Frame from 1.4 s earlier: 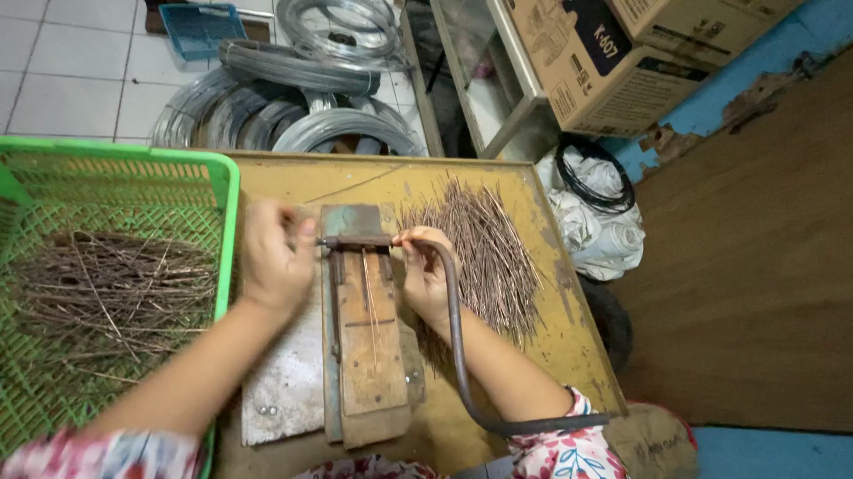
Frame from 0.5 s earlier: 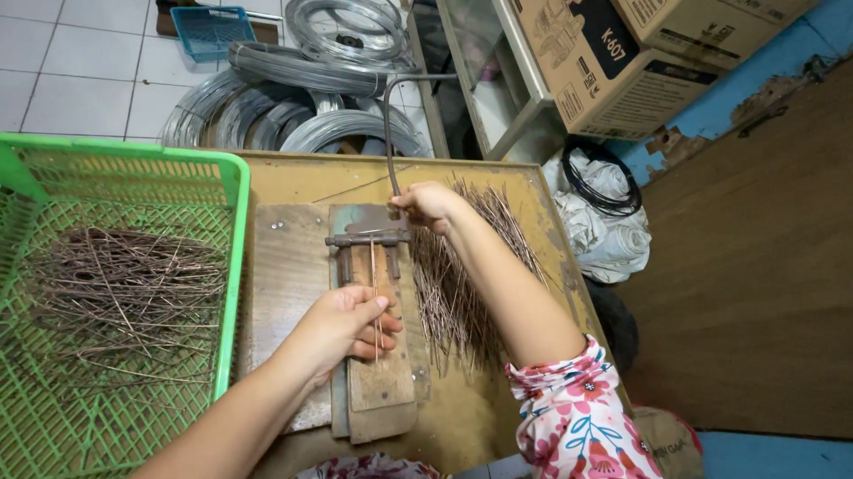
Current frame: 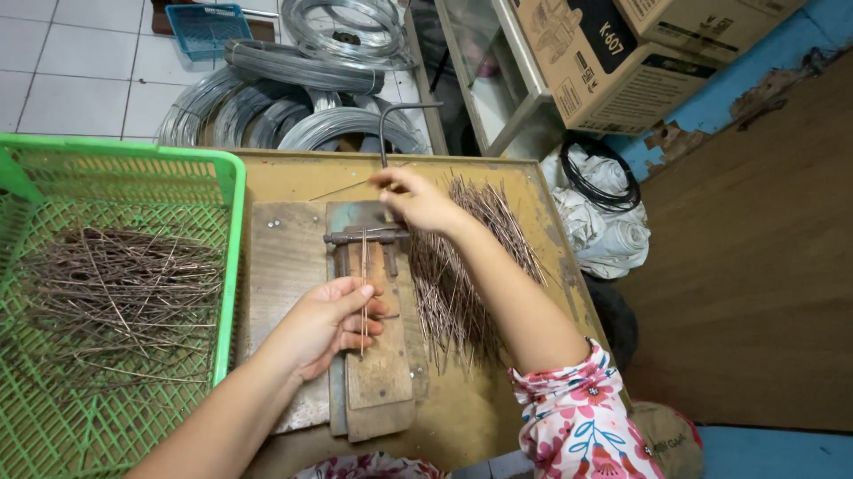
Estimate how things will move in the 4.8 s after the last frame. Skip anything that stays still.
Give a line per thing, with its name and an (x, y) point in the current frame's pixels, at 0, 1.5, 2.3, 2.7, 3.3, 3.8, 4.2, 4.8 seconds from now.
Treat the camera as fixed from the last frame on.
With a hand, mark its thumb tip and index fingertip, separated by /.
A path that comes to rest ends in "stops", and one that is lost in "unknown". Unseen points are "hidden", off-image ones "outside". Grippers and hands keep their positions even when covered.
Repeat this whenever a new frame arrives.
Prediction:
bent metal lever handle of the wire bender: (382, 140) (379, 142) (379, 142) (379, 142) (379, 142) (379, 142) (387, 154) (397, 156)
small bunch of thin copper wires: (364, 286) (387, 174) (323, 213) (292, 221) (224, 323) hidden hidden hidden
left hand: (370, 290)/(379, 290) (339, 241)/(351, 250) (329, 248)/(326, 220) (302, 254)/(291, 227) (231, 319)/(220, 301) (196, 290)/(56, 286) (389, 297)/(320, 242) (425, 279)/(371, 221)
right hand: (379, 200)/(369, 178) (398, 140)/(395, 123) (336, 214)/(326, 177) (311, 222)/(301, 192) (231, 295)/(218, 274) (213, 163)/(230, 99) (399, 185)/(411, 191) (395, 202)/(407, 198)

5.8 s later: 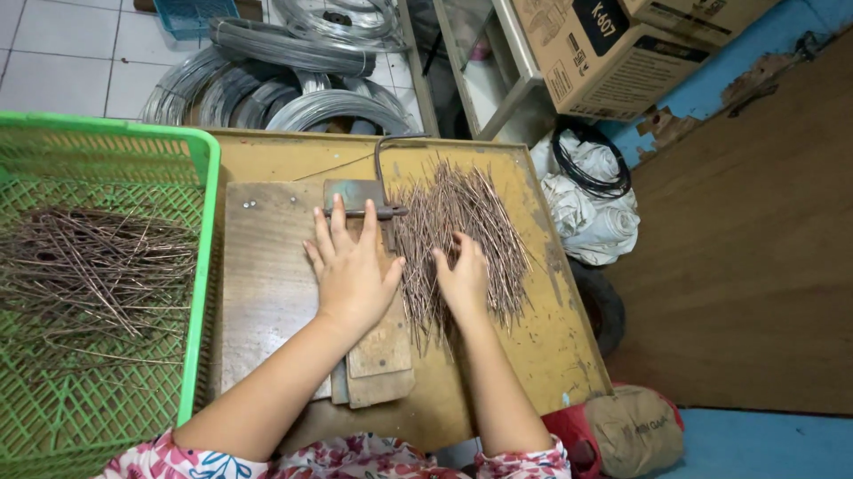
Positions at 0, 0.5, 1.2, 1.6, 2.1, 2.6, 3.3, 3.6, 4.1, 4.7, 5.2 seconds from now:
small bunch of thin copper wires: hidden hidden hidden (465, 293) (462, 268) (527, 251) (419, 173) (393, 197) (366, 203) (376, 208) (378, 210)
left hand: (400, 265)/(369, 204) (402, 269)/(361, 208) (402, 274)/(359, 210) (402, 271)/(358, 208) (411, 266)/(360, 207) (407, 275)/(359, 213) (384, 257)/(387, 235) (379, 257)/(382, 238) (366, 255)/(369, 231) (366, 258)/(372, 235) (366, 259)/(374, 237)
right hand: (437, 251)/(454, 234) (433, 278)/(447, 266) (444, 275)/(448, 277) (468, 262)/(464, 260) (464, 275)/(464, 265) (530, 250)/(534, 240) (411, 187)/(406, 174) (404, 192)/(399, 172) (449, 266)/(479, 245) (451, 278)/(455, 285) (467, 274)/(469, 274)

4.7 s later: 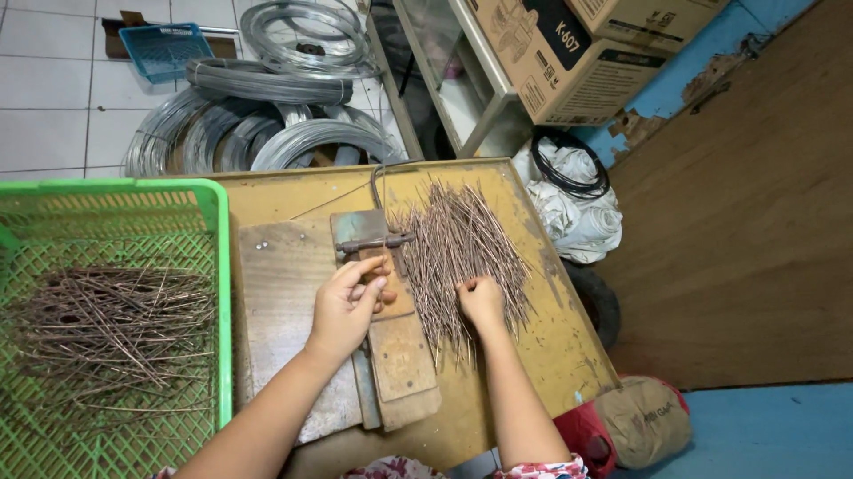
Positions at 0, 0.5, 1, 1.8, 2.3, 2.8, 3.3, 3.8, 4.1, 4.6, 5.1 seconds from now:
small bunch of thin copper wires: (385, 233) (388, 235) (389, 235) (386, 230) (387, 235) (400, 237) (402, 239) (397, 239) (406, 240) (410, 222) (400, 213)
left hand: (381, 280)/(384, 258) (381, 281)/(386, 260) (385, 282)/(386, 259) (382, 274)/(379, 254) (383, 279)/(384, 260) (395, 290)/(397, 270) (396, 292)/(398, 272) (396, 290)/(395, 267) (399, 293)/(399, 271) (396, 289)/(398, 270) (386, 281)/(386, 260)
right hand: (455, 290)/(459, 296) (470, 284)/(473, 284) (482, 248)/(480, 240) (392, 240)/(390, 229) (437, 225)/(434, 217) (446, 270)/(450, 263) (435, 286)/(440, 289) (474, 266)/(475, 259) (431, 265)/(430, 255) (408, 259)/(409, 248) (386, 256)/(388, 237)

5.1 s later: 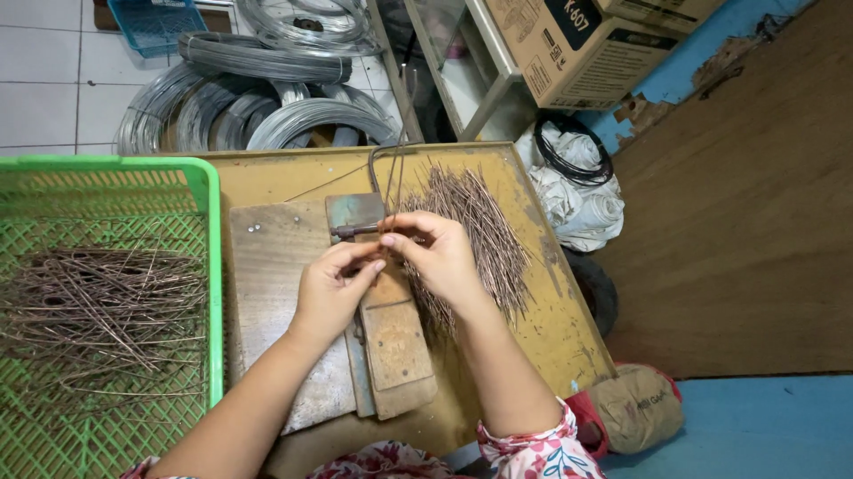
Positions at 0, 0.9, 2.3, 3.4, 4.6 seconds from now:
small bunch of thin copper wires: (396, 193) (406, 206) (411, 206) (387, 136) (367, 155)
left hand: (381, 263)/(381, 242) (384, 267)/(386, 257) (390, 270)/(393, 261) (333, 184)/(326, 161) (374, 223)/(372, 201)
right hand: (381, 237)/(384, 218) (390, 249)/(397, 224) (397, 244)/(395, 227) (379, 156)/(378, 147) (359, 163)/(361, 156)

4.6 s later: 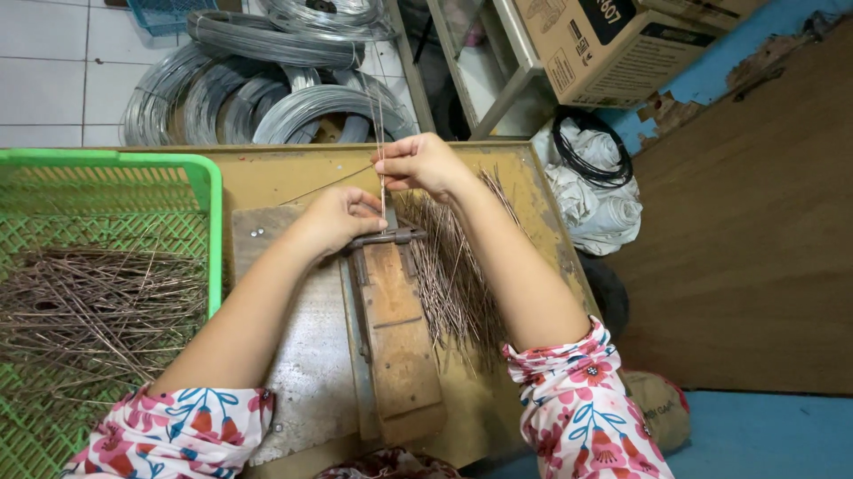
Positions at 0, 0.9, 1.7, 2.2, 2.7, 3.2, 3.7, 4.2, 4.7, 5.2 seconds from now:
bent metal lever handle of the wire bender: (384, 173) (384, 173) (384, 173) (384, 173) (384, 173) (384, 173) (384, 173) (384, 173) (388, 146) (385, 135)
small bunch of thin copper wires: (381, 157) (375, 202) (386, 226) (395, 234) (396, 228) (392, 226) (391, 228) (388, 222) stops
left hand: (386, 230)/(384, 206) (372, 157)/(362, 151) (377, 182)/(375, 168) (379, 175)/(379, 161) (387, 195)/(392, 187) (381, 199)/(390, 190) (380, 197)/(388, 188) (387, 196)/(387, 183) stops
right hand: (372, 167)/(375, 157) (370, 223)/(368, 208) (437, 246)/(432, 231) (398, 315)/(398, 297) (387, 345)/(392, 320) (386, 344)/(388, 314) (382, 344)/(388, 312) (424, 204)/(419, 224) (408, 208)/(415, 215) (385, 200)/(389, 200)

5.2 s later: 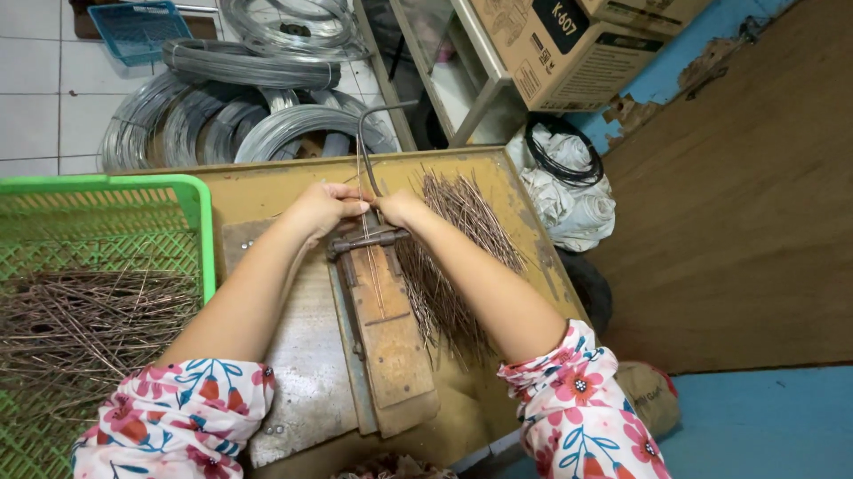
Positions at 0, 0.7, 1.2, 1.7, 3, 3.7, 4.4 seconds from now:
bent metal lever handle of the wire bender: (364, 149) (387, 86) (424, 147) (421, 143) (471, 343) (371, 125) (356, 171)
small bunch of thin copper wires: (365, 229) (371, 252) (371, 252) (371, 252) (392, 300) (377, 293) (346, 231)
left hand: (371, 211)/(371, 197) (309, 173)/(368, 198) (313, 176)/(370, 203) (312, 173)/(366, 204) (392, 295)/(393, 287) (388, 301)/(399, 305) (337, 257)/(343, 248)
right hand: (369, 212)/(372, 212) (378, 172)/(385, 189) (388, 187)/(398, 190) (401, 225)/(405, 194) (399, 246)/(415, 242) (386, 201)/(388, 197) (345, 198)/(337, 183)

